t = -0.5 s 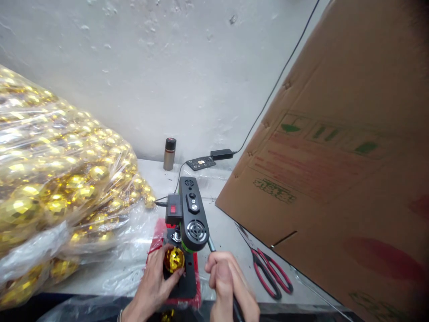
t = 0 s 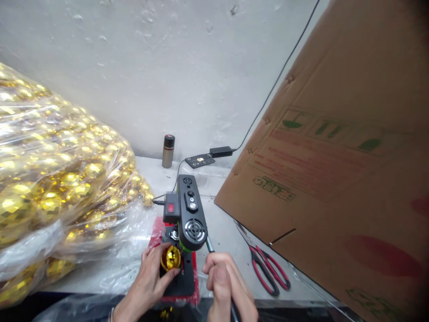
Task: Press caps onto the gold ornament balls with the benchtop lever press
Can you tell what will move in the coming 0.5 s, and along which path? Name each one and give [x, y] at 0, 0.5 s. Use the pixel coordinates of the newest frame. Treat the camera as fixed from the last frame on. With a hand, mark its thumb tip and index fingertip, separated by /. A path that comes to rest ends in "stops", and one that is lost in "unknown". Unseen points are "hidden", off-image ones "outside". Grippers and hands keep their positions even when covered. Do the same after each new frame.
left hand: [175, 267]/[172, 248] [170, 258]/[169, 240]

